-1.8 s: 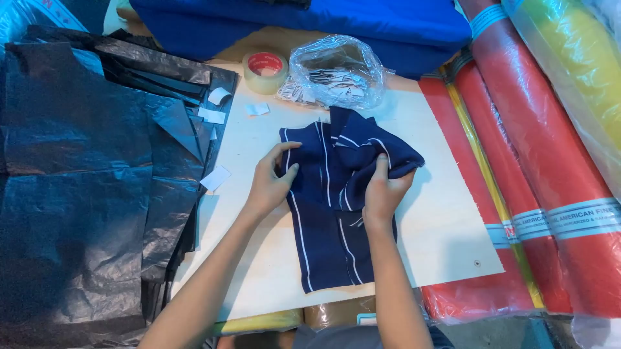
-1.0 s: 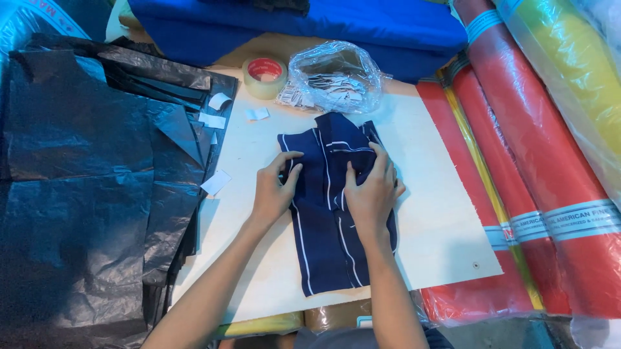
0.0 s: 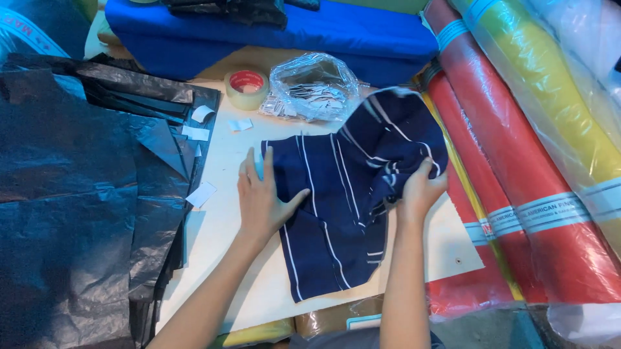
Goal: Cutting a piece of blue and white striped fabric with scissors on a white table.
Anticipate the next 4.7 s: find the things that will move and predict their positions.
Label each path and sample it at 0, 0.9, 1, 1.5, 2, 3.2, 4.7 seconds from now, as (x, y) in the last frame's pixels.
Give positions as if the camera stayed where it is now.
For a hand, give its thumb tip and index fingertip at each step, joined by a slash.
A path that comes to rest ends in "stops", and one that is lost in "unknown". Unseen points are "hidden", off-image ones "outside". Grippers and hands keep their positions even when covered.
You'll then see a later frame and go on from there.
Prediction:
navy fabric with white stripes: (354, 194) (355, 192) (351, 187) (345, 169) (342, 165) (351, 164) (348, 165)
red-handled scissors: hidden hidden hidden hidden hidden (312, 206) (321, 159)
left hand: (305, 190)/(269, 149) (303, 189)/(280, 138) (301, 189)/(277, 138) (291, 185)/(277, 148) (276, 163)/(261, 138) (289, 172)/(284, 161) (289, 193)/(279, 167)
right hand: (433, 151)/(438, 151) (325, 163)/(329, 149) (328, 153)/(327, 143) (309, 144)/(317, 144) (305, 203)/(300, 176) (304, 211)/(317, 198) (316, 156)/(324, 153)

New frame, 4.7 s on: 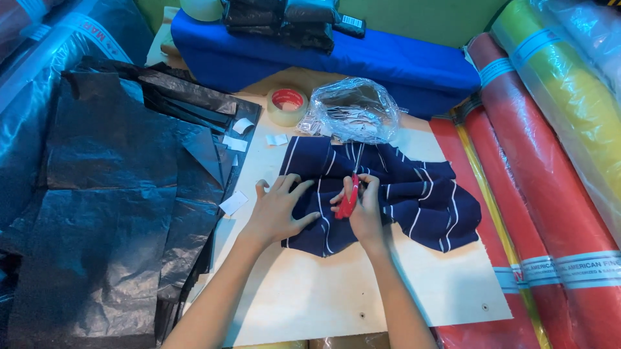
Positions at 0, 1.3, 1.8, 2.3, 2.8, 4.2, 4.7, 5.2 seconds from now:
red-handled scissors: (353, 182) (368, 185) (346, 186) (344, 180) (343, 189) (357, 184) (343, 200) (347, 210)
left hand: (318, 213)/(311, 185) (325, 209)/(310, 174) (307, 215)/(275, 193) (308, 200)/(301, 193) (316, 202)/(310, 188) (318, 200)/(322, 192) (318, 188)/(311, 170) (318, 177)/(309, 163)
right hand: (349, 179)/(356, 177) (372, 183)/(371, 181) (338, 205)/(359, 185) (329, 198)/(356, 177) (328, 201)/(355, 187) (348, 186)/(365, 177) (335, 201)/(339, 206) (356, 205)/(340, 230)

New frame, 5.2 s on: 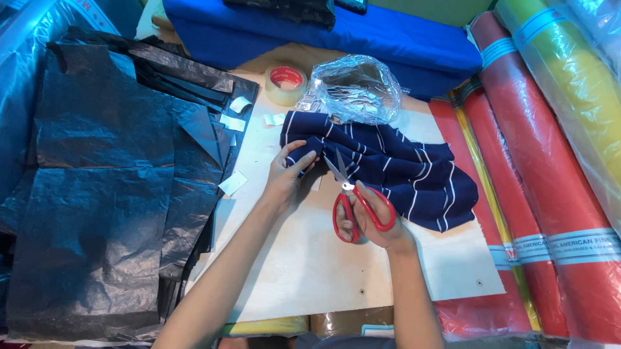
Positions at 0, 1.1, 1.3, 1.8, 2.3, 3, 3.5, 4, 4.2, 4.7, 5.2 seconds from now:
red-handled scissors: (349, 190) (341, 189) (342, 188) (339, 189) (339, 188) (336, 190) (335, 189) (335, 190) (335, 190) (338, 192) (335, 195)
left hand: (321, 156)/(311, 142) (324, 168)/(315, 142) (324, 167)/(316, 145) (326, 167)/(315, 145) (323, 169)/(314, 146) (320, 170)/(313, 145) (321, 170)/(313, 144) (321, 170)/(310, 142) (322, 172)/(311, 144) (314, 157)/(313, 152) (318, 169)/(309, 141)
right hand: (358, 185)/(342, 210) (339, 190)/(336, 213) (338, 190)/(334, 210) (336, 189)/(335, 213) (335, 190)/(334, 210) (332, 196)/(332, 214) (332, 197)/(329, 209) (330, 191)/(329, 215) (333, 191)/(331, 217) (331, 195)/(331, 214) (331, 193)/(333, 221)

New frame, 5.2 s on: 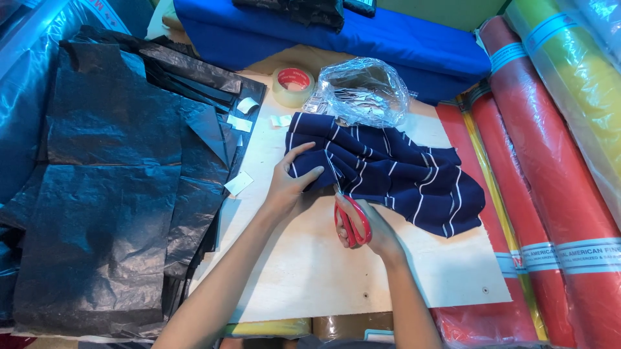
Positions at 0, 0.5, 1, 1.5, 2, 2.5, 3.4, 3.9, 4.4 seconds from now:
left hand: (324, 171)/(316, 143) (326, 174)/(321, 148) (326, 176)/(324, 150) (332, 179)/(324, 151) (332, 179)/(325, 150) (333, 181)/(326, 150) (336, 184)/(328, 150) (334, 182)/(325, 149) (336, 186)/(329, 149)

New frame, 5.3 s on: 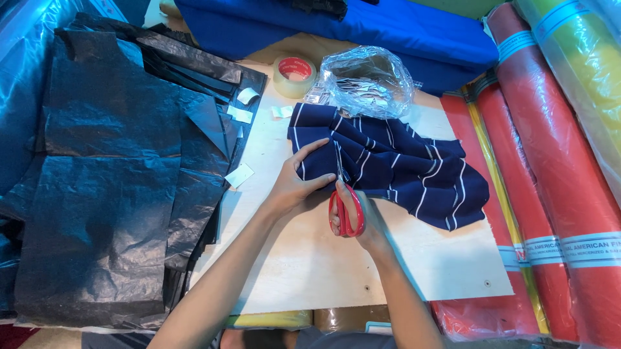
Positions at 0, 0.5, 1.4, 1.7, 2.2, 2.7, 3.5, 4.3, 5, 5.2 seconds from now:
left hand: (340, 181)/(333, 142) (339, 184)/(334, 142) (339, 189)/(335, 144) (339, 189)/(335, 145) (307, 141)/(298, 126) (322, 166)/(313, 132) (313, 159)/(308, 132) (312, 163)/(301, 128) (323, 167)/(312, 131) (325, 169)/(314, 132)
right hand: (334, 186)/(329, 210) (336, 181)/(332, 211) (340, 180)/(333, 210) (337, 181)/(332, 212) (329, 189)/(332, 224) (331, 191)/(326, 221) (341, 190)/(334, 222) (336, 186)/(326, 218) stops

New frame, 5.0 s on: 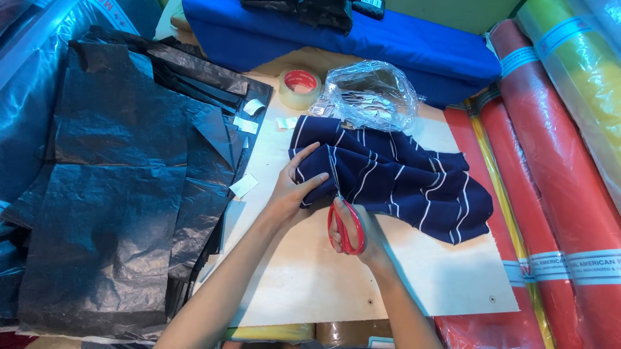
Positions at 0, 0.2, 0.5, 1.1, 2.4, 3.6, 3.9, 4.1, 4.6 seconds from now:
left hand: (329, 179)/(317, 143) (330, 182)/(320, 144) (325, 179)/(315, 143) (322, 180)/(321, 147) (329, 189)/(326, 151) (323, 189)/(323, 150) (318, 172)/(313, 151) (319, 174)/(316, 143) (329, 185)/(323, 150)

